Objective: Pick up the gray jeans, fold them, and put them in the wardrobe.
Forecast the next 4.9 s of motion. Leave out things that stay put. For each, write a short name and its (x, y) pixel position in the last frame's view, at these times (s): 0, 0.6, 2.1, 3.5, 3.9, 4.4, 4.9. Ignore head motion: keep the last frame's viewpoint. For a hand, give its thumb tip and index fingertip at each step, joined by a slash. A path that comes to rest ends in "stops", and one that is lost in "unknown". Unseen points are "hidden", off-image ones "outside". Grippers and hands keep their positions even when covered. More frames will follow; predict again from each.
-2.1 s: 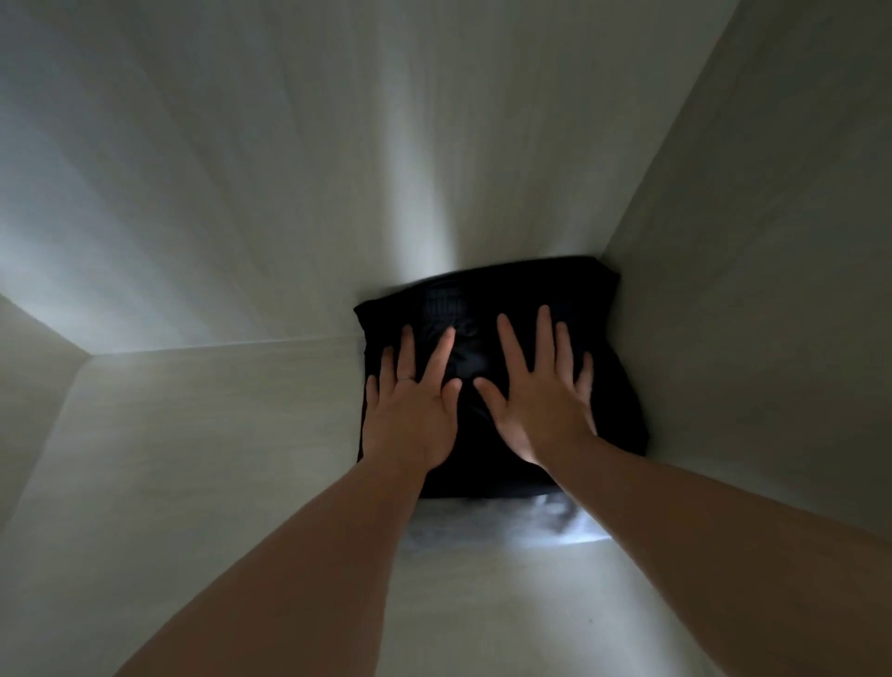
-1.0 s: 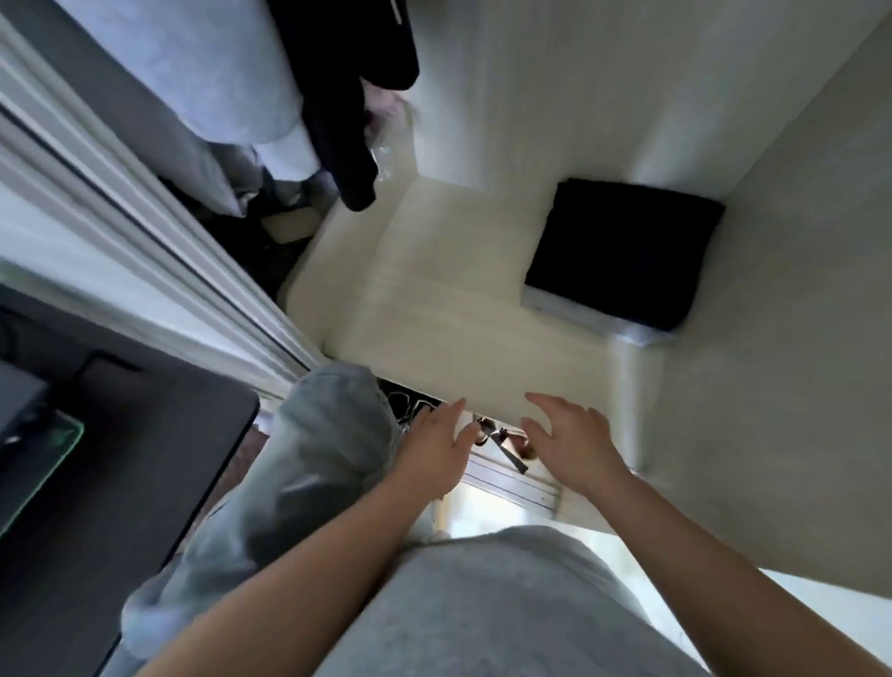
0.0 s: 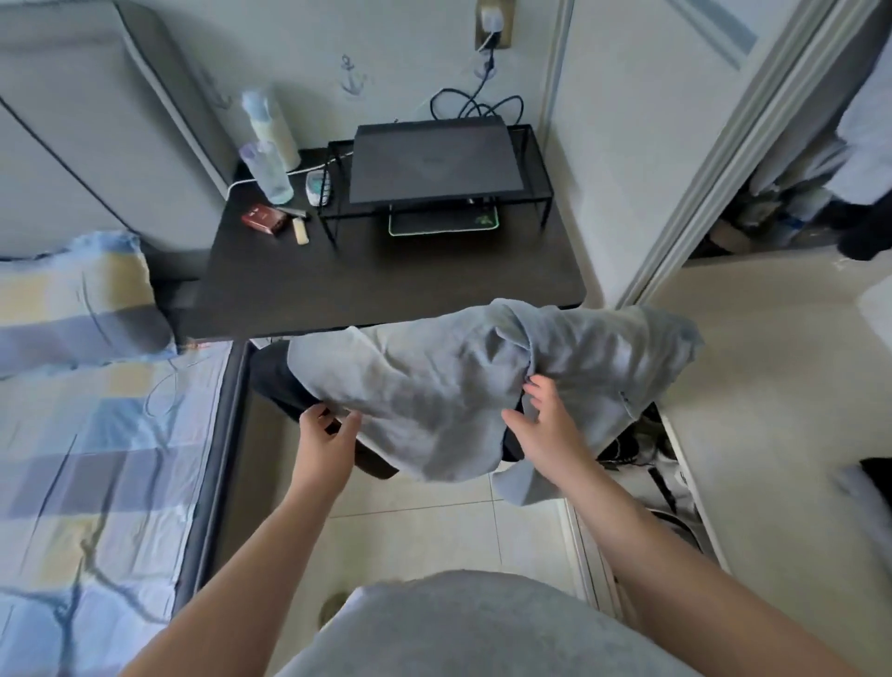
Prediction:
gray jeans: (453, 384) (426, 384) hidden outside outside outside outside
left hand: (358, 414)/(334, 406) (337, 408)/(343, 405) unknown
right hand: (504, 409)/(523, 378) (479, 394)/(481, 408) unknown

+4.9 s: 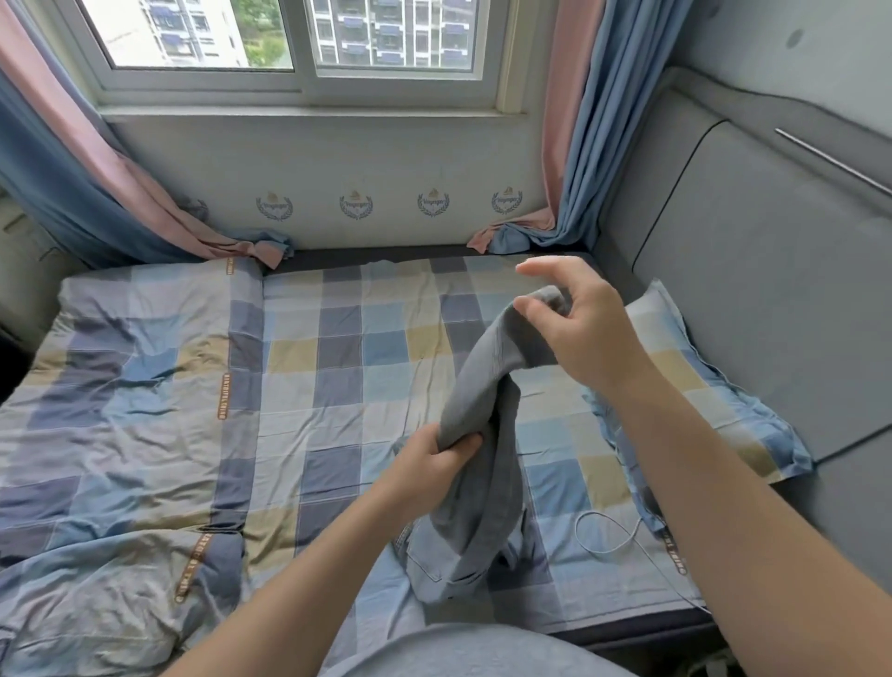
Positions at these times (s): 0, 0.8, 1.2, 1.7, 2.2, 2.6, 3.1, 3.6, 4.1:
gray jeans: (481, 468) (466, 440) (483, 472) (468, 481) (457, 483) (487, 501) (505, 501) (464, 494) (437, 508)
left hand: (476, 434)/(482, 440) (438, 317)/(446, 318) (487, 446)/(472, 409) (477, 413)/(483, 426) (452, 335)/(470, 345) (466, 388)/(461, 377) (487, 484)/(461, 444) (403, 391)/(408, 396) (411, 368)/(430, 401)
right hand: (520, 295)/(517, 269) (482, 460)/(476, 461) (502, 376)/(496, 377) (505, 338)/(503, 312) (479, 491)/(478, 466) (519, 422)/(514, 428) (509, 371)/(494, 376) (509, 414)/(503, 397) (468, 424)/(477, 447)

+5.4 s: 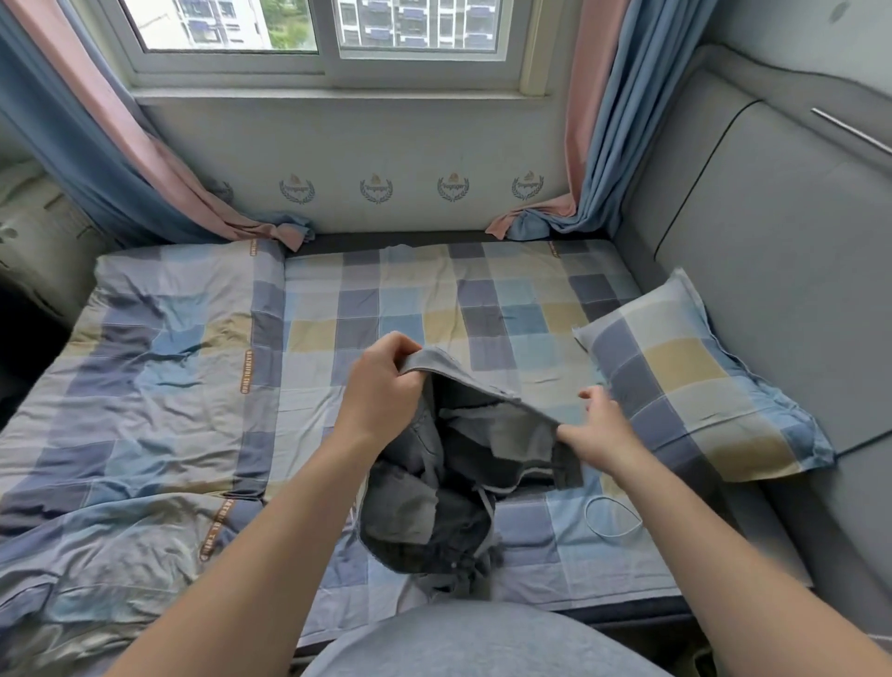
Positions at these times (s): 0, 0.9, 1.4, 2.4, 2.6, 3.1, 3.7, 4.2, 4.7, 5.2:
gray jeans: (446, 468) (475, 455) (457, 493) (450, 500) (450, 511) (439, 416) (432, 177) (416, 59) outside outside
left hand: (414, 364)/(422, 364) (339, 423)/(358, 402) (282, 464)/(287, 446) (322, 482)/(324, 474) (322, 485)/(322, 486) (289, 311)/(282, 311) outside outside outside outside
right hand: (555, 432)/(574, 403) (577, 343)/(570, 330) (642, 426)/(635, 407) (578, 453)/(571, 442) (586, 456)/(588, 446) (585, 277)/(601, 279) outside outside outside unknown

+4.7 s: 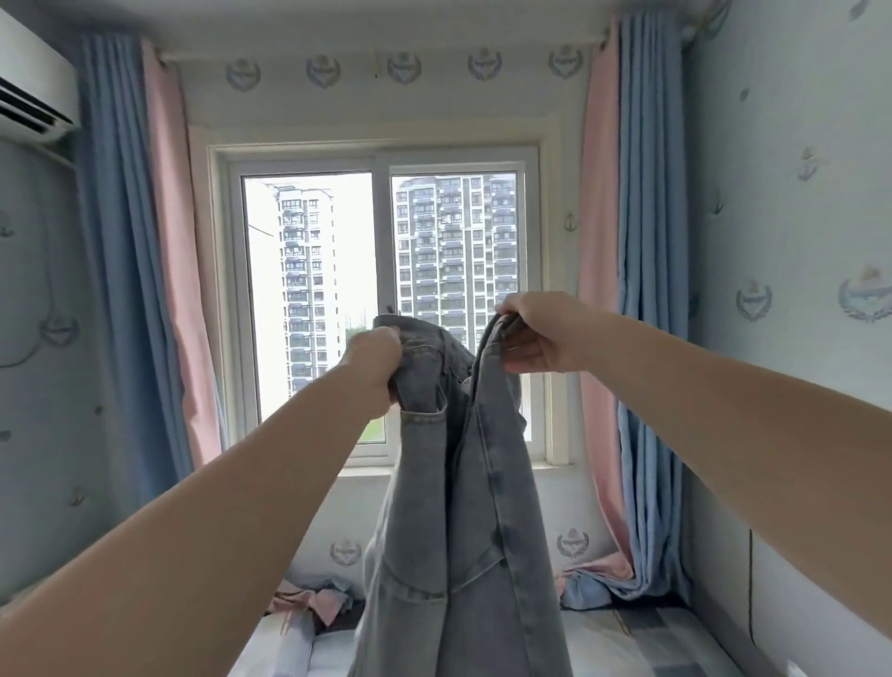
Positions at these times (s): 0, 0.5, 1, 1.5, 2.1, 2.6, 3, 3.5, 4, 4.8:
gray jeans: (460, 510) (504, 490) (490, 466) (338, 436) (96, 431) outside outside outside outside outside
left hand: (398, 342)/(407, 343) (502, 369)/(504, 343) (419, 315)/(424, 298) (231, 265)/(231, 247) outside outside unknown
right hand: (497, 315)/(495, 332) (438, 281)/(455, 302) (529, 298)/(569, 292) (361, 294)/(374, 296) (162, 202)/(187, 216) outside unknown

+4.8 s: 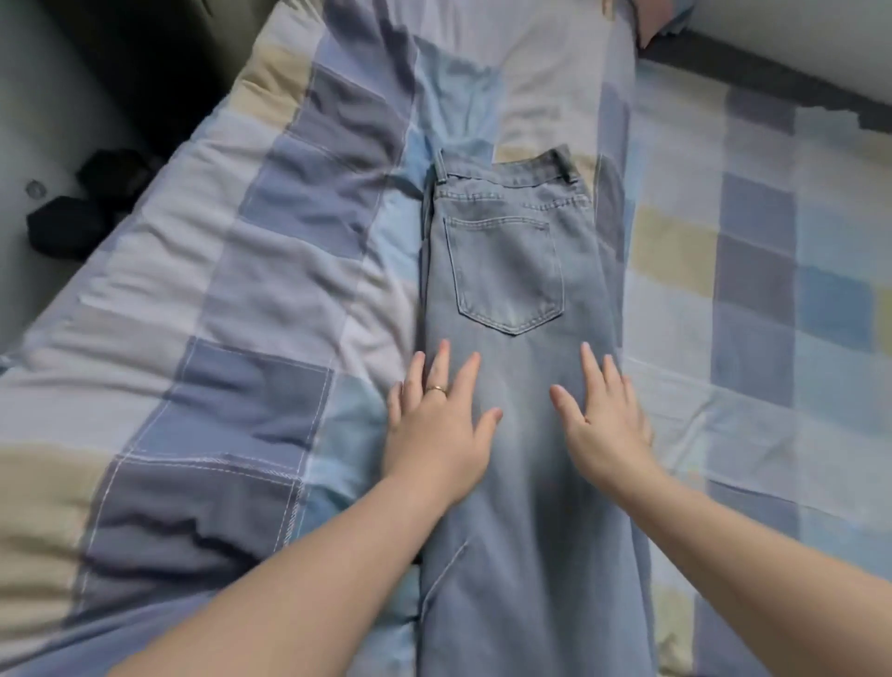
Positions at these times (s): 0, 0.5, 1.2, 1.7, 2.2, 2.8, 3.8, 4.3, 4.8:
gray jeans: (527, 419) (527, 419) (507, 575) (513, 607) (516, 620) outside outside hidden hidden
left hand: (497, 403)/(473, 346) outside/(479, 641) outside outside outside outside unknown
right hand: (556, 387)/(585, 344) (590, 616)/(608, 548) outside outside outside outside unknown

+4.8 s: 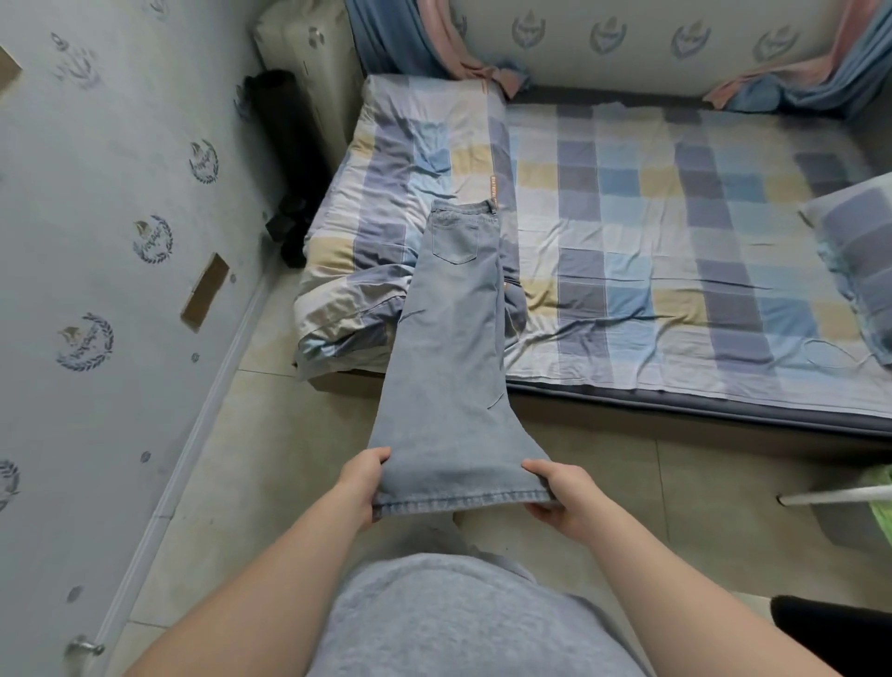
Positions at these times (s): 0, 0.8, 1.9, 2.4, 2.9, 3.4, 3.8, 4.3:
gray jeans: (450, 356) (442, 222) (463, 253) (462, 265) (461, 270) (461, 274) (459, 274) (460, 236)
left hand: (395, 453)/(401, 463) (397, 227)/(398, 244) (447, 212)/(452, 226) (429, 324)/(428, 325) (426, 328)/(399, 325) (418, 335)/(415, 339) (414, 325)/(414, 324) (426, 220)/(424, 221)
right hand: (519, 469)/(520, 473) (489, 221)/(487, 221) (507, 212)/(495, 228) (493, 316)/(486, 325) (483, 331)/(490, 335) (495, 337)/(493, 342) (497, 322)/(497, 331) (507, 226)/(504, 224)

